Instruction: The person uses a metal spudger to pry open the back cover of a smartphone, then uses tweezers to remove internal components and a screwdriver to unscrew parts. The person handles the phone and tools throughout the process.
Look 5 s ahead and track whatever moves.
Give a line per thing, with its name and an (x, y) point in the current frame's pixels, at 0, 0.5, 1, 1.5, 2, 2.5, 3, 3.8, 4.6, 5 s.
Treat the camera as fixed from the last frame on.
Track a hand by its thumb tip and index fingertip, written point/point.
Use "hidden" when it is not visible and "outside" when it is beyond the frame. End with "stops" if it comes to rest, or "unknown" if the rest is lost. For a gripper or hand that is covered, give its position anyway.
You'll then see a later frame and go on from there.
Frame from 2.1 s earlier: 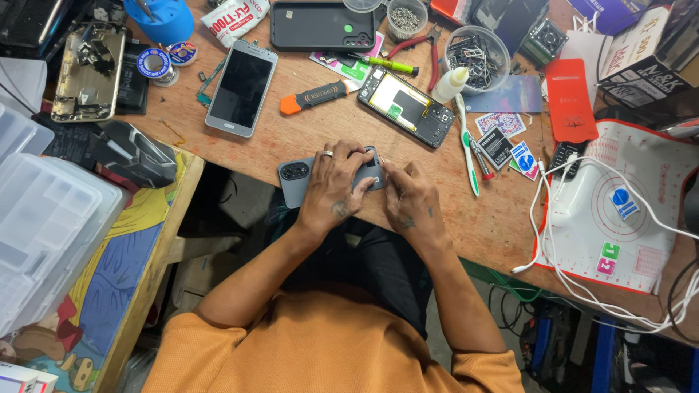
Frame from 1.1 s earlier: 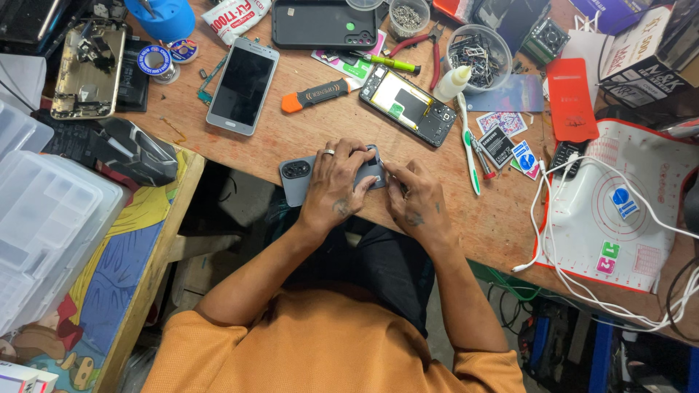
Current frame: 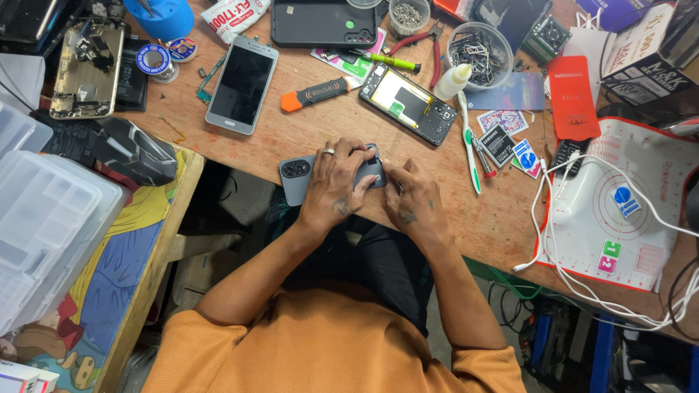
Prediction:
gray phone back cover: (332, 175) (332, 174) (332, 176) (332, 176) (328, 166) (330, 154) (329, 154) (330, 154) (330, 151) (336, 149)
thin metal spudger: (390, 175) (404, 169) (396, 207) (418, 176) (398, 189) (391, 202) (391, 194) (390, 188) (433, 168) (414, 184)
left hand: (373, 180)/(371, 151) (370, 168)/(371, 142) (377, 193)/(364, 199) (375, 210)/(370, 194) (364, 200)/(362, 178) (367, 180)/(359, 162) (373, 177)/(361, 169) (373, 179)/(361, 171) (371, 180)/(360, 173) (369, 184)/(365, 177)
right hand: (386, 182)/(383, 165) (402, 174)/(401, 156) (397, 215)/(388, 202) (414, 182)/(415, 166) (393, 193)/(394, 178) (384, 206)/(384, 191) (386, 198)/(385, 185) (386, 190)/(385, 176) (425, 169)/(427, 153) (409, 187)/(405, 173)

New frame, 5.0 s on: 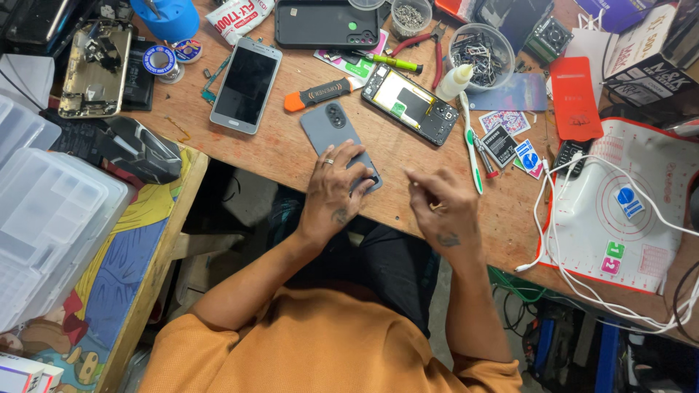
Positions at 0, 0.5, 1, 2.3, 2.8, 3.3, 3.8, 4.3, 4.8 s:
thin metal spudger: (417, 183) (393, 195) (391, 186) (393, 195) (390, 188) (393, 185) (399, 186) (386, 193) (387, 196)
left hand: (372, 183)/(369, 176) (372, 182)/(368, 175) (373, 184)/(369, 177) (373, 184)/(367, 178) (374, 184)/(368, 178) (374, 180)/(367, 169) (375, 173)/(370, 169) (371, 171)/(367, 168) (368, 168)/(363, 166)
right hand: (412, 186)/(409, 172) (388, 200)/(386, 185) (385, 191)/(383, 179) (386, 200)/(384, 184) (383, 192)/(382, 178) (388, 190)/(387, 173) (398, 192)/(395, 173) (382, 202)/(380, 184) (380, 200)/(378, 184)

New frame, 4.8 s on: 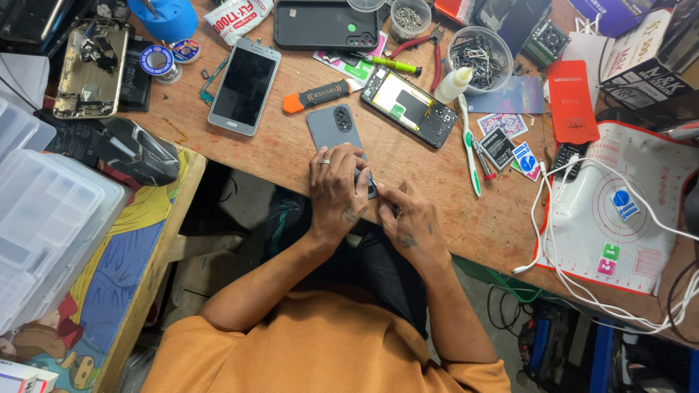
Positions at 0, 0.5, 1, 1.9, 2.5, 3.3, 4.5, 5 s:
thin metal spudger: (386, 198) (385, 196) (386, 193) (385, 188) (382, 187) (383, 187) (393, 181) (386, 182)
left hand: (367, 170)/(361, 168) (361, 172)/(355, 164) (364, 177)/(360, 168) (365, 178)/(359, 166) (364, 178)/(360, 169) (363, 178)/(358, 166) (374, 167)/(369, 164) (362, 147)/(352, 153)
right hand: (378, 203)/(376, 186) (380, 200)/(378, 183) (378, 197)/(376, 183) (380, 195)/(378, 179) (375, 192)/(375, 178) (377, 194)/(375, 177) (390, 183)/(393, 170) (383, 186)/(384, 167)

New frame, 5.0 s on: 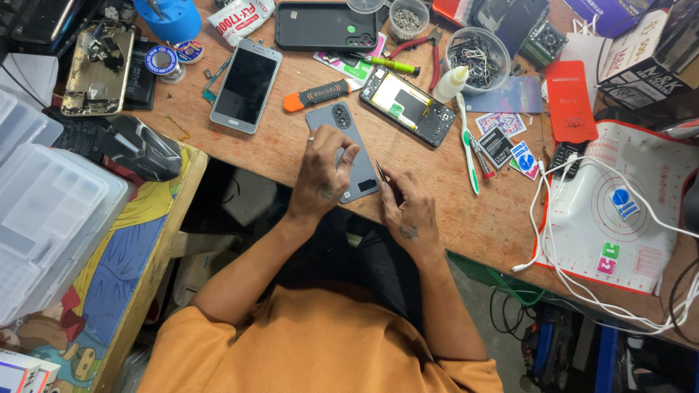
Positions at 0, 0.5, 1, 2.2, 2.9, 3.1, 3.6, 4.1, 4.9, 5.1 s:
gray phone back cover: (342, 153) (342, 151) (339, 150) (309, 136) stops
thin metal spudger: (386, 179) (385, 179) (387, 173) (389, 176) (426, 176) (427, 176) (432, 173) (470, 177) (438, 182) (438, 187)
opened black smartphone with exposed battery: (406, 106) (406, 106) (406, 106) (406, 106) (411, 109) (410, 110) (406, 113) (413, 148) (378, 174) (379, 174)
orange and black pry tool: (322, 94) (322, 94) (322, 94) (319, 80) stops
left hand: (361, 145)/(351, 150) (358, 160)/(351, 159) (320, 193)/(293, 217) (322, 175)/(320, 152) (400, 144)/(421, 92) (402, 140)/(425, 90) (410, 145)/(430, 85) (420, 179)/(438, 131) (397, 208)/(400, 150) (419, 199)/(412, 152)
right hand: (382, 183)/(383, 164) (381, 183)/(383, 164) (385, 179)/(387, 160) (385, 180)/(385, 167) (426, 182)/(430, 171) (429, 182)/(431, 170) (434, 180)/(436, 168) (463, 182)/(466, 170) (438, 189)/(443, 174) (439, 189)/(439, 172)

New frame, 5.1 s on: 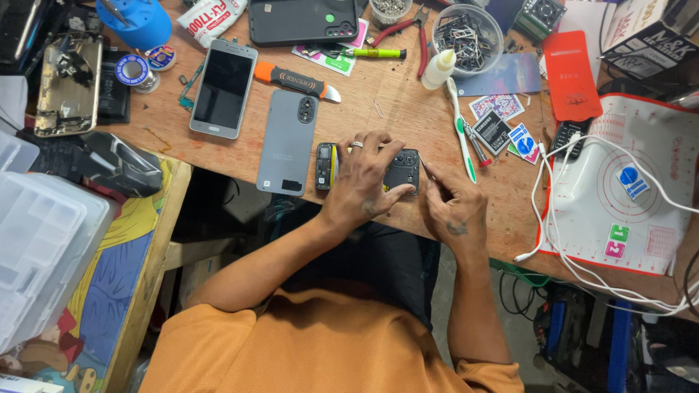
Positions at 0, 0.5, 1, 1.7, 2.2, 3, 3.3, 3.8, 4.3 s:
thin metal spudger: (430, 178) (428, 175) (427, 173) (425, 178) (426, 178) (425, 188) (421, 182) (411, 175) (411, 175)
opened black smartphone with exposed battery: (367, 169) (371, 171) (369, 171) (367, 167) (367, 169) (365, 151) stops
left hand: (412, 192)/(400, 143) (418, 194)/(405, 148) (417, 193)/(403, 148) (395, 173)/(395, 152) (403, 184)/(388, 151) (398, 181)/(380, 137) stops
right hand: (431, 180)/(430, 163) (426, 180)/(425, 162) (425, 176)/(425, 159) (425, 186)/(421, 165) (424, 186)/(420, 166) (419, 192)/(414, 172) (415, 187)/(410, 167) (408, 183)/(404, 161) (407, 184)/(403, 162)

